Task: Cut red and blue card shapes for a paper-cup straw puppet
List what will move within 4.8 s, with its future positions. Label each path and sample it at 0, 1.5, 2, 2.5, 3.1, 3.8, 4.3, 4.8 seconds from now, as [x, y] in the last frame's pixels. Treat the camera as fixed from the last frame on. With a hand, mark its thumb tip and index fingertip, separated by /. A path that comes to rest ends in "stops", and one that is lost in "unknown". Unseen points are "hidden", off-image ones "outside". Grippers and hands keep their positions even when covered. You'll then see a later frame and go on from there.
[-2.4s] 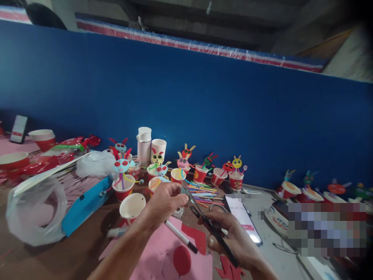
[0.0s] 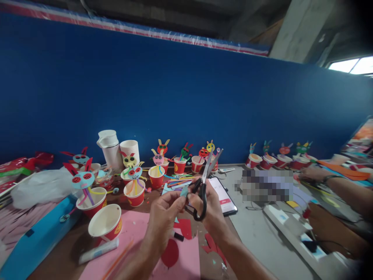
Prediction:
black-handled scissors: [203, 185] [176, 209] [176, 210] [175, 210] [175, 209] [171, 212] [175, 212] [178, 213]
small light blue card cutout: [184, 192] [160, 185] [161, 187] [161, 188] [160, 190] [157, 193] stops
left hand: [187, 197]/[187, 197] [160, 187]/[161, 191] [162, 190]/[162, 193] [161, 190]/[162, 193] [160, 190]/[161, 193] [156, 194]/[157, 196] [156, 197]/[156, 199] [155, 198]/[158, 200]
right hand: [191, 195]/[193, 186] [170, 220]/[169, 212] [171, 221]/[169, 212] [171, 222]/[168, 211] [170, 224]/[168, 211] [168, 228]/[167, 220] [172, 229]/[170, 222] [176, 229]/[173, 222]

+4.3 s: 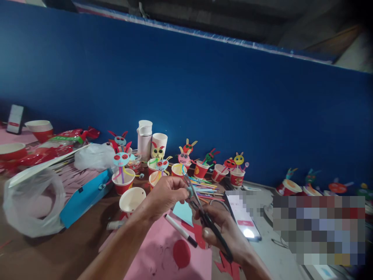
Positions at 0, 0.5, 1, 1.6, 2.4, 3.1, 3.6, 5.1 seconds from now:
black-handled scissors: [204, 215] [205, 217] [205, 216] [227, 197] [234, 196] [208, 205] [203, 211] [204, 215]
small light blue card cutout: [189, 191] [189, 192] [189, 192] [204, 213] [212, 202] [195, 189] [191, 186] [192, 193]
left hand: [188, 193]/[189, 196] [187, 194]/[189, 197] [187, 195]/[189, 196] [202, 214]/[203, 217] [215, 206]/[212, 209] [197, 187]/[195, 190] [192, 185]/[192, 187] [191, 190]/[190, 192]
right hand: [200, 231]/[197, 223] [202, 232]/[199, 224] [202, 233]/[199, 225] [209, 219]/[212, 199] [218, 206]/[223, 194] [205, 217]/[200, 202] [201, 223]/[196, 213] [201, 229]/[196, 218]

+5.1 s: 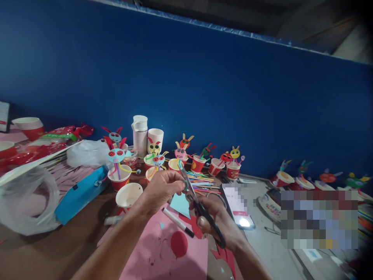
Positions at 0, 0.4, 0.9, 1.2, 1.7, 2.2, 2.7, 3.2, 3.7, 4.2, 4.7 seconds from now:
black-handled scissors: [199, 207] [202, 208] [207, 211] [209, 212] [209, 210] [209, 209] [210, 209] [219, 202] [220, 245] [223, 264] [221, 264]
small light blue card cutout: [186, 187] [186, 188] [187, 189] [188, 190] hidden hidden hidden [185, 183] [173, 195] [168, 207] [155, 223]
left hand: [186, 184]/[185, 185] [185, 187]/[186, 189] [185, 189]/[188, 191] [186, 191]/[188, 192] [186, 196]/[194, 193] [187, 198]/[195, 194] [188, 197]/[193, 197] [186, 183]/[183, 186] [172, 192]/[171, 194] [168, 206]/[168, 207] [158, 221]/[155, 223]
right hand: [196, 220]/[191, 211] [200, 223]/[195, 213] [203, 224]/[198, 213] [204, 226]/[201, 217] [206, 230]/[203, 209] [208, 228]/[206, 205] [212, 227]/[209, 205] [217, 213]/[212, 196] [231, 259]/[221, 243] outside/[233, 272] outside/[229, 267]

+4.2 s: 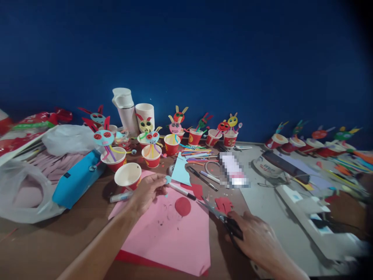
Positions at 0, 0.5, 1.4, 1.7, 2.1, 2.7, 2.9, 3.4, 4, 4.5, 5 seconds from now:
black-handled scissors: [221, 216] [220, 216] [212, 210] stops
small light blue card cutout: [168, 180] [157, 196] [165, 198] [168, 202] [169, 202] [171, 200] [171, 200] [172, 199] [178, 195] [175, 197] [173, 199]
left hand: [168, 180]/[168, 181] [160, 194]/[157, 196] [169, 202]/[163, 205] [172, 203]/[167, 205] [172, 202]/[168, 205] [171, 202]/[169, 207] [171, 203]/[169, 209] [175, 200]/[171, 206] [180, 196]/[176, 202] [176, 196]/[173, 200] [175, 198]/[172, 203]
right hand: [234, 233]/[230, 221] [233, 231]/[227, 218] [194, 206]/[191, 204] [174, 205]/[174, 205] [173, 205]/[174, 207] [175, 198]/[177, 203] [175, 201]/[177, 206] [176, 199]/[178, 204] [182, 194]/[182, 199] [178, 195]/[179, 200] [178, 197]/[179, 202]

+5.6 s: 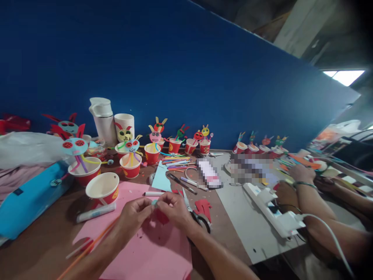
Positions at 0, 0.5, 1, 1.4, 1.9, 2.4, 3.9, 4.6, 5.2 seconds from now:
left hand: [157, 205]/[155, 211] [152, 207]/[155, 211] [153, 206]/[154, 214] [150, 205]/[153, 212] [152, 211]/[154, 216] [153, 209]/[155, 214] [151, 211]/[152, 216] [156, 208]/[154, 213] [157, 205]/[158, 211]
right hand: [160, 203]/[160, 207] [158, 204]/[159, 209] [158, 205]/[160, 211] [159, 205]/[161, 210] [157, 208]/[158, 212] [157, 208]/[159, 213] [172, 186]/[172, 185] [162, 203]/[160, 209] [162, 204]/[164, 210]

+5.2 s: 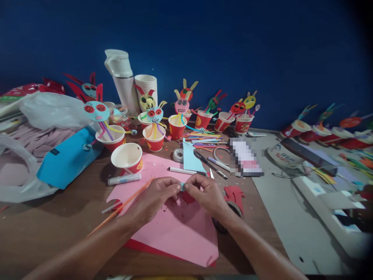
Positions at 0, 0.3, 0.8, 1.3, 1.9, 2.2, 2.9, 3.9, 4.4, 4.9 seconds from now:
black-handled scissors: [221, 202] [221, 202] [217, 199] [218, 202] [226, 206] [252, 226] [205, 198] [187, 190] stops
small light blue card cutout: [182, 187] [181, 187] [177, 186] [176, 186] [175, 185] [174, 184] [189, 178] [174, 169] [177, 172] [178, 173]
left hand: [181, 185]/[183, 191] [182, 187]/[180, 193] [177, 183]/[176, 190] [176, 184]/[175, 189] [176, 183]/[173, 187] [176, 183]/[173, 186] [189, 176]/[188, 181] [175, 168]/[175, 173] [179, 172]/[179, 175] [178, 172]/[178, 175]
right hand: [187, 185]/[189, 191] [185, 186]/[187, 192] [218, 203]/[219, 196] [223, 208]/[222, 200] [233, 214]/[232, 205] [262, 238]/[244, 225] [222, 201]/[198, 196] [189, 203]/[187, 182] [185, 205]/[181, 184] [188, 204]/[183, 185]

